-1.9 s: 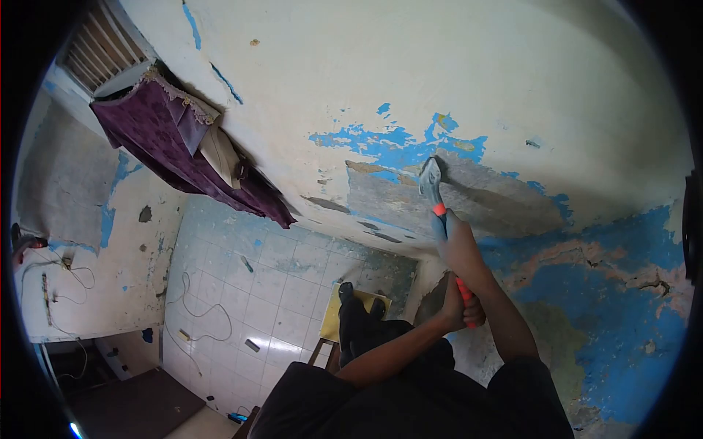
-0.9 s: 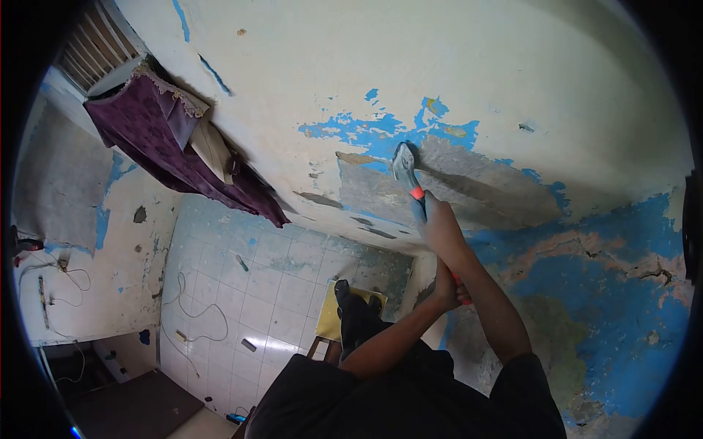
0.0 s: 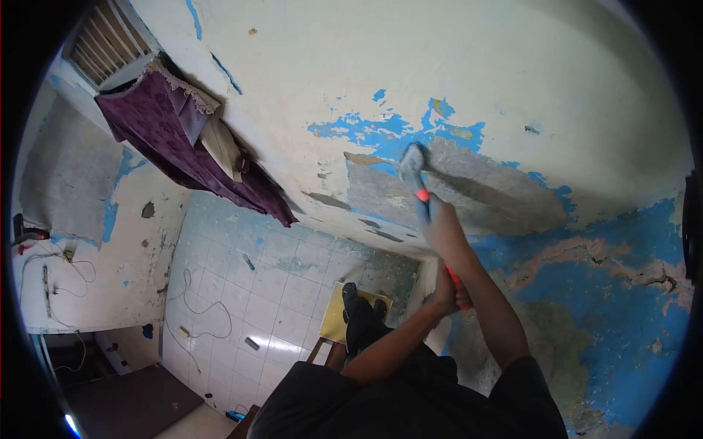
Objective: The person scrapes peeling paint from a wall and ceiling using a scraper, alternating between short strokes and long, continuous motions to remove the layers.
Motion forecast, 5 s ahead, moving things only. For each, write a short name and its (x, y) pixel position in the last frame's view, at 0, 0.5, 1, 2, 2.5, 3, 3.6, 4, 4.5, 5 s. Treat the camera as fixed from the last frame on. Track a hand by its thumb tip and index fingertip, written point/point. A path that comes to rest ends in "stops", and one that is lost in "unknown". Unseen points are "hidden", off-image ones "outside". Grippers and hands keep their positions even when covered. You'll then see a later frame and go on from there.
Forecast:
metal paint scraper with orange and grey handle: (423, 196) (424, 196) (419, 194) (394, 182) (402, 188) (393, 185) (375, 179) (389, 186) stops
left hand: (440, 252)/(456, 286) (441, 255)/(452, 290) (439, 253)/(454, 284) (423, 245)/(442, 272) (425, 248)/(440, 281) (423, 245)/(440, 275) (413, 236)/(431, 261) (407, 244)/(417, 279) (407, 247)/(423, 277) (407, 240)/(428, 263)
right hand: (417, 200)/(424, 203) (418, 204)/(424, 209) (414, 201)/(421, 201) (394, 196)/(402, 197) (398, 196)/(408, 199) (389, 196)/(400, 198) (371, 184)/(380, 187) (380, 193)/(390, 197) (377, 193)/(387, 194) (372, 185)/(381, 186)

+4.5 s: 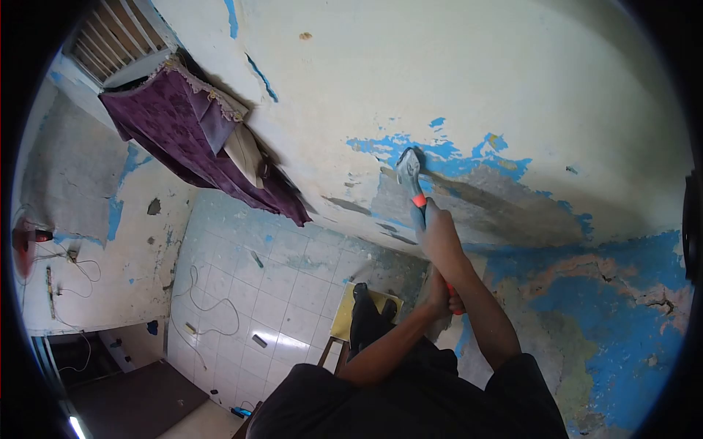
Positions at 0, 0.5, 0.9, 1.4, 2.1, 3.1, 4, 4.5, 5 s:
metal paint scraper with orange and grey handle: (420, 202) (421, 204) (386, 188) (413, 231) (404, 213) (403, 209) (396, 209) (391, 207) (388, 201)
left hand: (439, 263)/(454, 293) (439, 256)/(459, 279) (413, 244)/(434, 268) (387, 278)/(388, 293) (385, 257)/(387, 276) (384, 248)/(383, 269) (377, 251)/(377, 273) (370, 250)/(370, 271) (370, 248)/(369, 270)
right hand: (416, 213)/(425, 213) (411, 204)/(418, 204) (378, 193)/(390, 196) (400, 224)/(401, 243) (397, 204)/(393, 221) (393, 205)/(390, 223) (389, 199)/(386, 218) (383, 198)/(380, 218) (377, 200)/(376, 217)

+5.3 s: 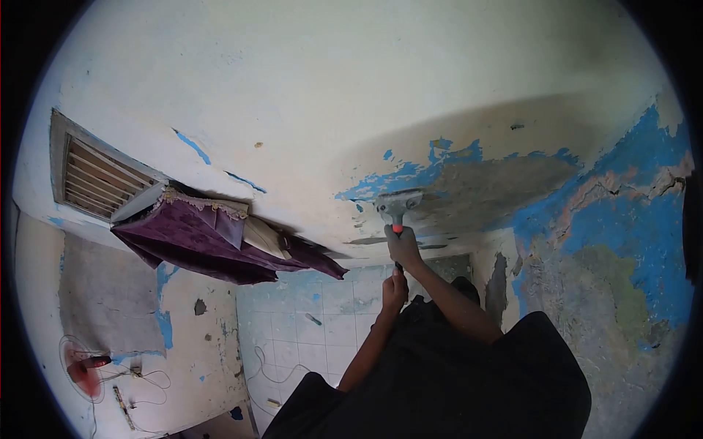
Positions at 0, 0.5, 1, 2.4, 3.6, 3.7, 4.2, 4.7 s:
metal paint scraper with orange and grey handle: (398, 230) (404, 228) (402, 229) (407, 229) (436, 216) (433, 225) (449, 229) (450, 227)
left hand: (396, 268)/(404, 286) (400, 269)/(408, 289) (398, 268)/(405, 288) (404, 269)/(410, 290) (435, 257)/(444, 279) (433, 263)/(440, 284) (444, 267)/(448, 287) (445, 264)/(450, 284)
right hand: (387, 227)/(391, 243) (392, 225)/(395, 240) (391, 223)/(395, 240) (397, 225)/(400, 243) (427, 214)/(430, 231) (423, 222)/(428, 237) (440, 225)/(444, 240) (440, 223)/(444, 239)

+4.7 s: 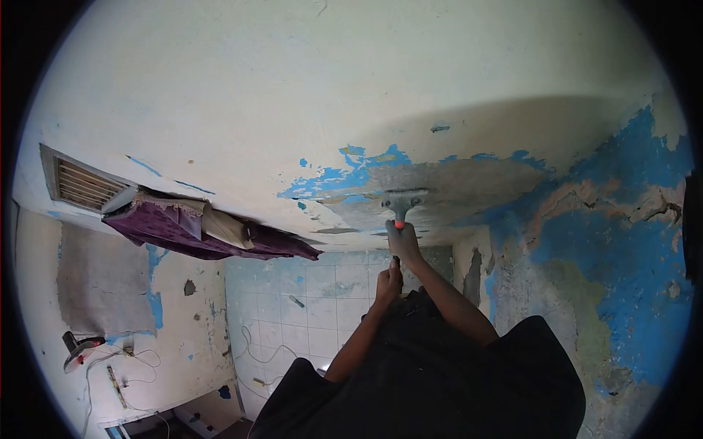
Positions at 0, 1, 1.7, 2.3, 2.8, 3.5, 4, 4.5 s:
metal paint scraper with orange and grey handle: (400, 226) (380, 222) stops
left hand: (393, 263)/(399, 282) (380, 260)/(394, 275) (376, 262)/(386, 284) (376, 265)/(385, 286) (376, 264)/(382, 284) (372, 260)/(380, 283) (374, 263)/(384, 287) (375, 260)/(384, 282)
right hand: (387, 221)/(391, 238) (369, 218)/(375, 231) (366, 222)/(371, 236) (365, 221)/(370, 238) (365, 218)/(370, 237) (363, 217)/(369, 236) (365, 218)/(369, 238) (364, 212)/(369, 229)

